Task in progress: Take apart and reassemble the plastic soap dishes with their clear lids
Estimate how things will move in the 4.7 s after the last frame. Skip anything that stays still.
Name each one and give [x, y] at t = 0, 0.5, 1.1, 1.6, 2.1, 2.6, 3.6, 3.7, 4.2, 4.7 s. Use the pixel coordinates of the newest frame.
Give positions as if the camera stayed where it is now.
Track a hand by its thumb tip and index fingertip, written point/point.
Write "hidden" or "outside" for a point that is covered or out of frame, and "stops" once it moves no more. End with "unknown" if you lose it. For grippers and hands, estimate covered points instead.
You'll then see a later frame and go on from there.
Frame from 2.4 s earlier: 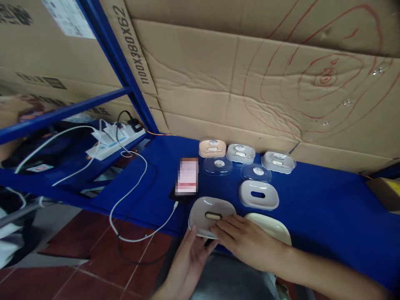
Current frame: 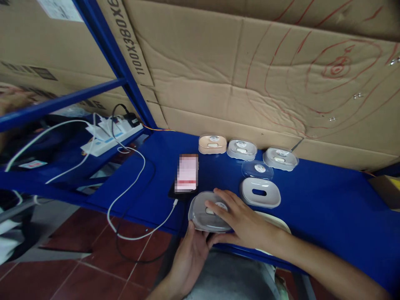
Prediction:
grey slotted soap tray: [209, 212] [219, 164] [226, 164] stops
clear lid with sticker: [211, 208] [220, 161] [228, 161] stops
cream soap dish base: [275, 223] [275, 223] [275, 223] [275, 223] [275, 223] [275, 223] [273, 241] [271, 233] [250, 205] [252, 191]
grey slotted soap tray: [260, 193] [260, 193] [258, 194] [262, 196] [263, 198] [260, 195] [261, 186] [263, 185] [254, 191] [251, 190]
clear lid with sticker: [258, 170] [258, 170] [258, 170] [255, 171] [273, 176] [278, 176] [263, 182] [266, 181] [257, 187] [253, 186]
left hand: [191, 216]/[202, 202] [199, 223]/[212, 208] [216, 234]/[221, 217] [245, 206]/[246, 178] [245, 205]/[252, 197] [241, 201]/[247, 193] [264, 262]/[267, 214] [259, 253]/[261, 215] [253, 199]/[235, 171] [240, 183]/[232, 170]
right hand: [215, 245]/[206, 206] [221, 177]/[221, 155] [260, 192]/[254, 177] [272, 180]/[259, 174] [272, 185]/[273, 173] [276, 188]/[274, 169] [262, 200]/[262, 175] [265, 199]/[265, 174] [257, 208]/[259, 178] [252, 207]/[255, 177]

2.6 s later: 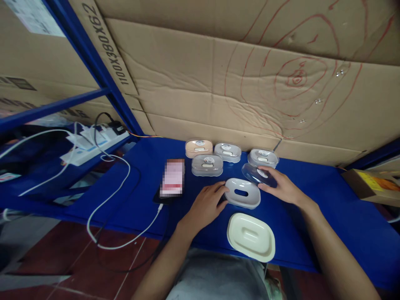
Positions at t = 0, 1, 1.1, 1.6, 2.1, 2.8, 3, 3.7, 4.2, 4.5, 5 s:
grey slotted soap tray: [207, 166] [207, 166] [207, 166] [207, 166] [207, 166] [207, 166] [207, 166] [197, 166] [206, 202] [208, 213] [215, 212]
clear lid with sticker: [208, 163] [208, 163] [208, 163] [208, 163] [208, 163] [208, 163] [208, 163] [197, 162] [205, 193] [206, 204] [208, 175]
cream soap dish base: [251, 237] [253, 235] [252, 229] [231, 203] [234, 190] hidden hidden hidden hidden hidden hidden
grey slotted soap tray: [242, 193] [244, 185] [245, 185] [236, 190] [234, 189] [240, 172] [233, 172] [247, 171] stops
clear lid with sticker: [259, 175] [246, 181] [247, 180] [238, 186] [236, 185] [240, 169] [233, 168] [247, 168] stops
left hand: [225, 201]/[231, 193] [245, 257]/[248, 211] [241, 250]/[244, 213] [232, 197]/[219, 173] [222, 183]/[217, 172] [207, 215]/[199, 192] [205, 216]/[203, 196] [202, 217]/[204, 199] [205, 219]/[207, 200] [206, 223]/[194, 199] [208, 231]/[207, 203]
right hand: [258, 186]/[256, 168] [245, 199]/[245, 175] [248, 197]/[247, 173] [239, 206]/[240, 177] [236, 206]/[237, 176] [216, 178]/[211, 161] [221, 177]/[214, 161] [207, 178]/[203, 161] [222, 207]/[216, 189] [227, 213]/[221, 197] [216, 190]/[214, 176]

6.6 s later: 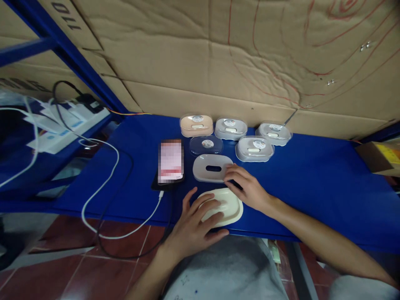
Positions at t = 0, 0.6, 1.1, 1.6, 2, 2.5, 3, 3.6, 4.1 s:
cream soap dish base: [220, 207] [214, 197] stops
cream soap dish base: hidden hidden hidden hidden hidden hidden [265, 207] [265, 207] [255, 210]
grey slotted soap tray: [254, 150] [253, 150] [257, 176] [256, 177] [254, 176] [255, 182] [261, 180] [256, 171] [252, 172]
clear lid with sticker: [256, 147] [254, 147] [260, 165] [251, 149] stops
left hand: [227, 227]/[223, 219] [211, 218]/[220, 220] [216, 217]/[222, 216] [215, 216]/[221, 215] [216, 216]/[222, 215] [217, 217]/[223, 216] [235, 226]/[242, 221] [241, 231]/[245, 232] [208, 213]/[207, 188]
right hand: [228, 183]/[222, 182] [260, 163]/[258, 142] [267, 177]/[260, 157] [256, 157]/[250, 147] [259, 195]/[251, 176] [261, 198]/[252, 187] [266, 194]/[258, 187] [258, 186]/[253, 181] [245, 214]/[248, 216]

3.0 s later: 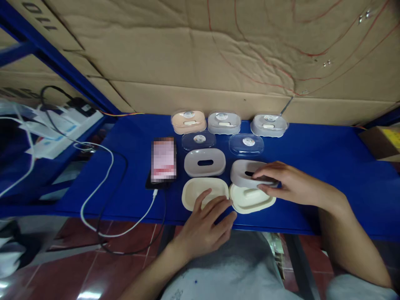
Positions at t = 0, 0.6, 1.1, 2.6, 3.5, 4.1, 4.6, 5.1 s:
grey slotted soap tray: [205, 163] [205, 163] [205, 163] [201, 169] [207, 193] [209, 192] [205, 193] [203, 195]
clear lid with sticker: [199, 141] [199, 141] [199, 141] [199, 141] [199, 141] [199, 156] [202, 189] [202, 191]
cream soap dish base: [252, 198] [252, 198] [245, 205] [252, 208] stops
grey slotted soap tray: [252, 174] [248, 165] [244, 167] stops
left hand: [228, 221]/[236, 216] [235, 225]/[239, 226] [202, 210]/[199, 185] [181, 189]/[198, 184] [184, 190]/[194, 185] [185, 189]/[195, 184] stops
right hand: [259, 188]/[251, 181] [252, 180]/[247, 176] [239, 209]/[243, 210] [217, 177]/[205, 170] [205, 162]/[191, 155] [197, 175]/[187, 148] [204, 215]/[192, 179] [208, 214]/[187, 178]

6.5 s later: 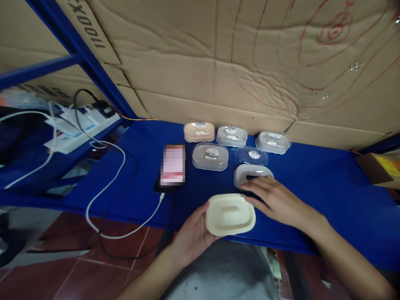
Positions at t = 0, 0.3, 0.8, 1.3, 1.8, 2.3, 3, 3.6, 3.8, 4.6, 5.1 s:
cream soap dish base: [230, 214] [234, 207] [232, 206] [231, 205] [230, 204] [234, 208] hidden hidden hidden hidden hidden
grey slotted soap tray: [252, 177] [249, 176] [226, 202] [226, 199] [231, 207] [233, 211] [230, 208] [232, 198] [247, 173] [253, 166] [253, 166]
clear lid with sticker: [251, 156] [251, 156] [251, 156] [251, 156] [250, 168] [251, 176] [231, 201] [232, 191] [248, 169] [253, 162] [253, 162]
grey soap dish with cream base: [273, 143] [273, 143] [273, 143] [273, 143] [273, 143] [273, 143] [273, 143] [273, 143] [273, 143] [292, 186] [221, 196]
clear lid with sticker: [274, 139] [274, 139] [274, 139] [274, 139] [274, 139] [274, 139] [274, 139] [274, 139] [274, 139] [292, 180] [221, 192]
left hand: [213, 203]/[222, 202] [215, 197]/[222, 195] [209, 195]/[220, 193] [208, 194]/[217, 191] [212, 197]/[218, 194] [214, 200]/[221, 197] [211, 195]/[223, 192] [209, 195]/[219, 188] [210, 198]/[220, 185] [214, 203]/[227, 193] [231, 236]/[239, 216]
right hand: [246, 201]/[238, 190] [249, 190]/[239, 178] [231, 223]/[219, 211] [234, 218]/[221, 207] [248, 179]/[245, 163] [249, 188]/[248, 166] [228, 225]/[228, 189] [237, 212]/[232, 185] [248, 185]/[248, 163] [281, 173]/[292, 179] [248, 216]/[240, 205]

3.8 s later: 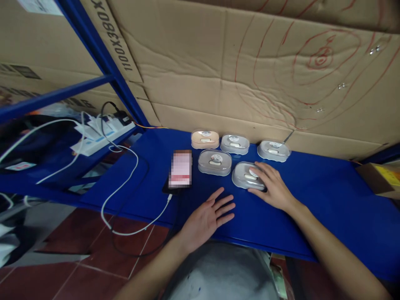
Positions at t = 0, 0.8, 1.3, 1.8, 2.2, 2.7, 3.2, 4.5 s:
grey slotted soap tray: [249, 177] [254, 170] [254, 170] [270, 157] [273, 158] [269, 157] [263, 154] [263, 154]
clear lid with sticker: [249, 173] [255, 167] [255, 167] [271, 154] [274, 155] [269, 154] [263, 151] [263, 151]
grey soap dish with cream base: [274, 152] [293, 192] [225, 198] [221, 202] [216, 196] [215, 196] [216, 196] [220, 200]
clear lid with sticker: [274, 148] [293, 186] [224, 193] [220, 198] [215, 192] [214, 192] [216, 192] [220, 196]
grey soap dish with clear lid: [235, 144] [235, 144] [235, 144] [235, 144] [237, 147] [256, 191] stops
left hand: [214, 198]/[223, 188] [218, 204]/[230, 195] [233, 236]/[241, 216] [221, 224]/[232, 218] [220, 214]/[229, 203] [221, 214]/[229, 207] [219, 213]/[228, 206] [219, 216]/[221, 200]
right hand: [249, 189]/[249, 168] [282, 179]/[293, 185] [249, 216]/[242, 206] [259, 172]/[254, 162] [238, 162]/[238, 148] [273, 164]/[276, 154] [233, 170]/[229, 157] [254, 201]/[250, 179]

